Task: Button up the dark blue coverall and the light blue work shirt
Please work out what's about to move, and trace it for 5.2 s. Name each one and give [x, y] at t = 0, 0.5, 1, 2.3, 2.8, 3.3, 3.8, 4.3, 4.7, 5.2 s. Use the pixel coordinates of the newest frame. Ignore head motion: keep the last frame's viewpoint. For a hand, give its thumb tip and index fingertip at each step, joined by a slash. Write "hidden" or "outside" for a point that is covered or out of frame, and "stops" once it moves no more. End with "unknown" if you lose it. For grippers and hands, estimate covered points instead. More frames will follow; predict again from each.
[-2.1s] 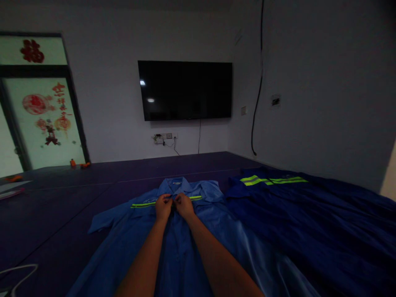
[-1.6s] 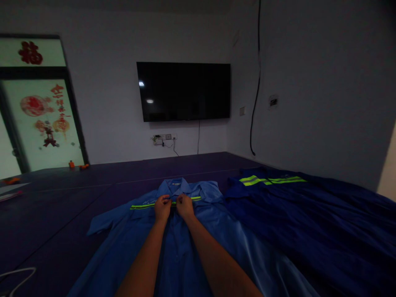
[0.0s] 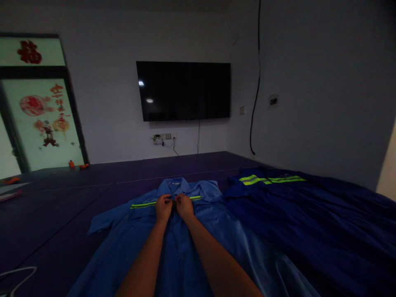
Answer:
light blue work shirt: [175, 233] [175, 233] [175, 233] [175, 234] [175, 234] [175, 234] [175, 235] [176, 239] [176, 242] [176, 247]
left hand: [170, 202]/[171, 196] [170, 201]/[171, 197] [171, 202]/[172, 198] [172, 204]/[172, 198] [171, 204]/[173, 199] [170, 203]/[172, 199] [169, 203]/[172, 198] [170, 215]/[172, 205] [168, 224]/[172, 218] [172, 225]/[179, 218]

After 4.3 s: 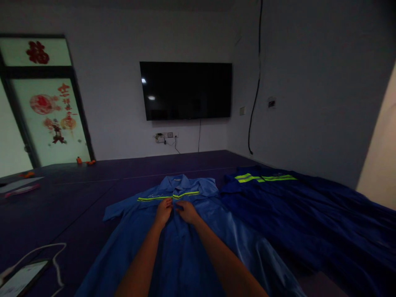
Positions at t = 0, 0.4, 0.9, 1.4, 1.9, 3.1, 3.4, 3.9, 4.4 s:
left hand: [172, 208]/[174, 199] [170, 215]/[174, 210] [174, 216]/[180, 210] [173, 215]/[178, 214] [172, 212]/[175, 211] [173, 209]/[175, 210] stops
right hand: [176, 211]/[173, 206] [178, 216]/[176, 214] stops

